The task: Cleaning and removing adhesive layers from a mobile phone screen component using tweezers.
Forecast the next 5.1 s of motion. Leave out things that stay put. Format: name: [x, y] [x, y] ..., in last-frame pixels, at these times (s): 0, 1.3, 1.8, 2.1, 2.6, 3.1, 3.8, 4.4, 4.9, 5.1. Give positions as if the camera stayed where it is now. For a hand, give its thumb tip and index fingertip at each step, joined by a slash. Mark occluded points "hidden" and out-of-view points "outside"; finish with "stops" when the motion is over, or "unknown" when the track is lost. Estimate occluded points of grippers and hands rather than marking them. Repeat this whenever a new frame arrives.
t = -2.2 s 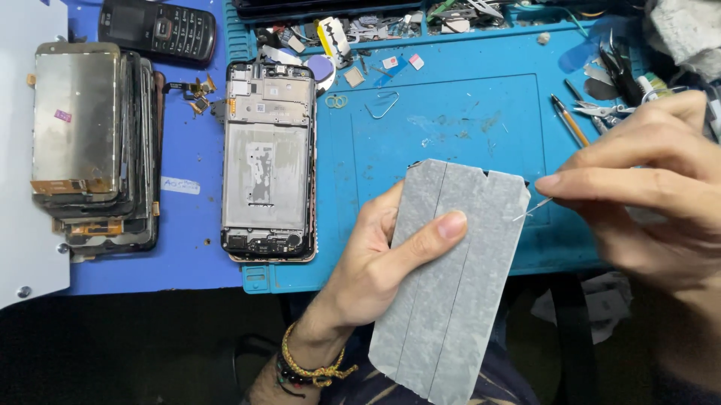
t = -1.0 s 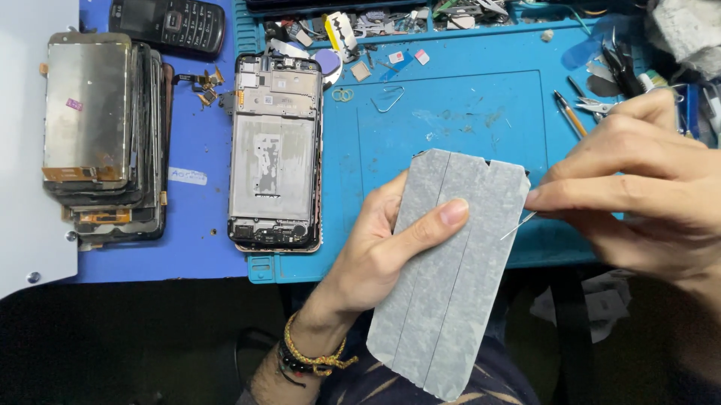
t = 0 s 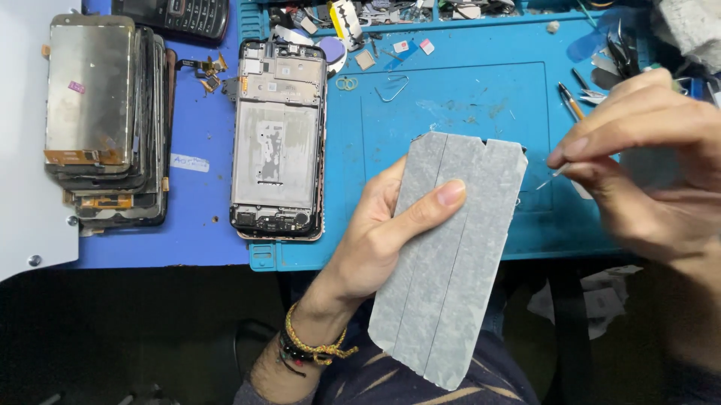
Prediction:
phone screen covered in grey tape: [448, 259] [445, 254] [443, 253] [443, 245] [446, 240] [431, 236] [439, 243] [435, 243] [431, 243] [425, 235]
thin metal blade tool: [552, 178] [512, 215] [513, 213] [543, 205] [511, 213] [508, 214] [503, 216] [520, 209] [576, 206] [600, 204]
left hand: [451, 191]/[475, 169] [443, 181]/[469, 164] [443, 182]/[467, 166] [439, 178]/[463, 163] [444, 176]/[460, 163] [431, 166]/[460, 155] [435, 168]/[461, 155] [429, 167]/[458, 165] [423, 163]/[455, 160] [416, 160]/[452, 156]
right hand: [561, 160]/[578, 156] [532, 193]/[544, 191] [530, 199]/[539, 195] [553, 198]/[560, 192] [526, 193]/[528, 186] [521, 225]/[508, 218] [507, 198]/[514, 192] [521, 191]/[533, 185] [480, 229]/[483, 221] [567, 199]/[574, 189]

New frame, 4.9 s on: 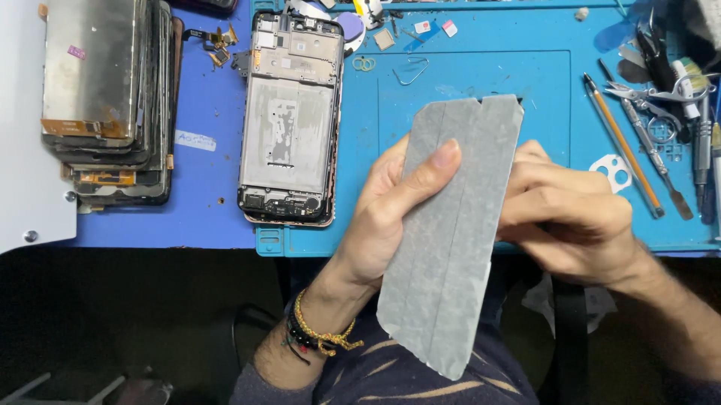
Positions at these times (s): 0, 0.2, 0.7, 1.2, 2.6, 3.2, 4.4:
phone screen covered in grey tape: [449, 234] [444, 225] [457, 221] [453, 222] [458, 223] stops
thin metal blade tool: [602, 200] [628, 200] [527, 222] [519, 227] [519, 234] stops
right hand: [497, 221]/[503, 213] [592, 193]/[601, 183] [542, 203]/[549, 198] [528, 218]/[531, 208] [525, 228]/[534, 211] stops

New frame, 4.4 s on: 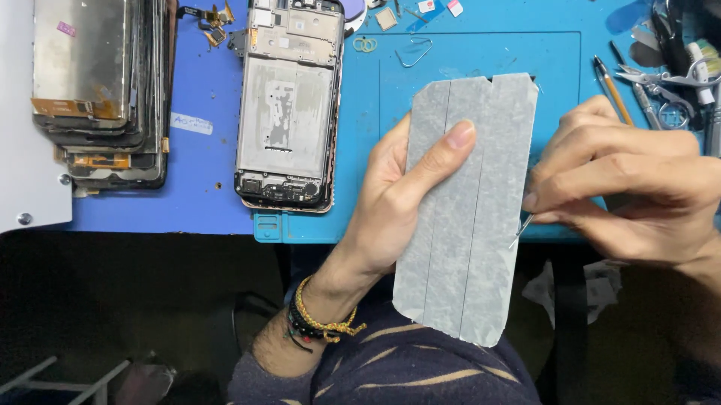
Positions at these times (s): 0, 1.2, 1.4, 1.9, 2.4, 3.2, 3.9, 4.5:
phone screen covered in grey tape: [465, 207] [462, 206] [463, 209] [462, 208] [457, 202] [450, 195] stops
thin metal blade tool: [525, 224] [522, 225] [524, 226] [517, 228] [556, 210] [511, 234] [531, 221] [521, 221]
left hand: [459, 135]/[483, 129] [457, 129]/[485, 129] [456, 129]/[485, 127] [455, 129]/[484, 128] [448, 123]/[482, 120] [444, 122]/[472, 117] stops
right hand: [530, 218]/[539, 197] [523, 213]/[537, 196] [525, 215]/[539, 198] [517, 222]/[527, 205] [563, 192]/[567, 191] [529, 233]/[529, 216] [542, 204]/[548, 208] [541, 198]/[537, 199]

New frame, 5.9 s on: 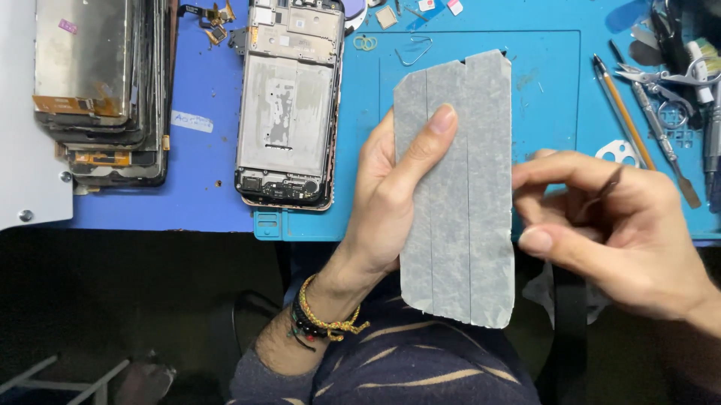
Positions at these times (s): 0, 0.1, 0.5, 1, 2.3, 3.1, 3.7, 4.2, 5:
phone screen covered in grey tape: [455, 190] [455, 189] [462, 184] [449, 172] [450, 178] [456, 200] [456, 199] [455, 190] [455, 177]
thin metal blade tool: [608, 186] [602, 188] [575, 205] [589, 217] hidden hidden hidden hidden [590, 115]
thin white strip of adhesive tape: hidden hidden hidden [532, 258] hidden hidden hidden [555, 135] [531, 142]
left hand: [441, 118]/[467, 115] [443, 118]/[467, 114] [451, 122]/[468, 120] [427, 109]/[452, 108] [432, 102]/[457, 91] [440, 107]/[466, 85] [443, 105]/[468, 79] [440, 112]/[465, 84] [433, 116]/[460, 88]
right hand: [532, 226]/[524, 195] [521, 233]/[519, 215] [522, 232]/[527, 233] [527, 229]/[534, 227] [573, 163]/[596, 163] [538, 151]/[551, 108] [564, 147]/[567, 86] [555, 154]/[566, 76] [594, 141]/[613, 92]

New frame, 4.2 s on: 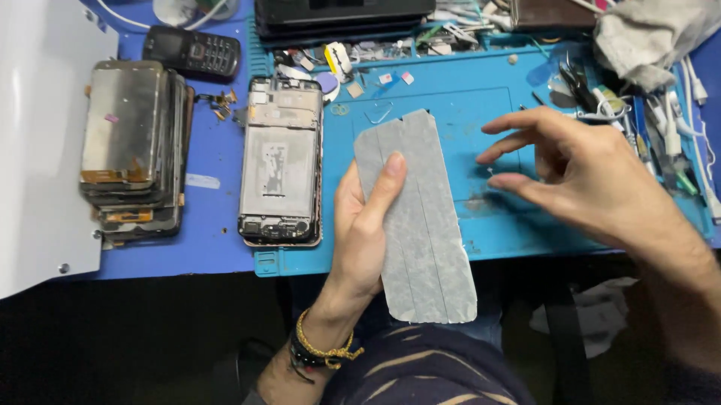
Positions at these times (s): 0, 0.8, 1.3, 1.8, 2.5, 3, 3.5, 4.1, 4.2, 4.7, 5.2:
phone screen covered in grey tape: [416, 219] [416, 210] [420, 179] [420, 188] [421, 189] [426, 194] stops
thin metal blade tool: hidden [519, 154] [495, 207] [477, 206] [474, 207] [483, 218] [497, 215] [478, 221] [482, 222] [486, 219] [494, 222]
thin white strip of adhesive tape: [490, 171] [470, 177] [470, 177] [470, 177] [470, 177] [470, 177] hidden hidden hidden hidden hidden
left hand: [393, 160]/[414, 139] [391, 164]/[412, 142] [413, 175]/[390, 122] [416, 178]/[370, 115] [421, 182]/[377, 121] [439, 194]/[378, 121] stops
right hand: [500, 186]/[495, 128] [527, 173]/[532, 136] [506, 204]/[509, 187] [492, 198]/[497, 191] [499, 194]/[486, 192] [510, 220]/[493, 204] [511, 213]/[504, 196] [506, 212]/[484, 200] [515, 215]/[490, 203] [518, 215]/[490, 206] [540, 216]/[508, 209]

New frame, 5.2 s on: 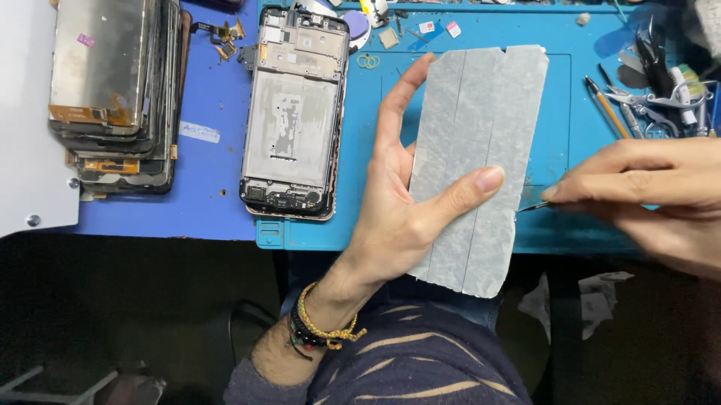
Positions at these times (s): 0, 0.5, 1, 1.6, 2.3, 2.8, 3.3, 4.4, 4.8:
phone screen covered in grey tape: [477, 170] [476, 166] [478, 170] [479, 170] [481, 165] stops
thin metal blade tool: [535, 206] [536, 208] [534, 217] [530, 206] [553, 220] [538, 211] [533, 216] stops
right hand: [591, 204]/[558, 193] [574, 212]/[549, 192] [589, 210]/[543, 206] [589, 225]/[547, 200] [617, 212]/[574, 211] [587, 207]/[549, 197] [596, 209]/[549, 203] [581, 213]/[544, 202] [582, 205]/[547, 207]

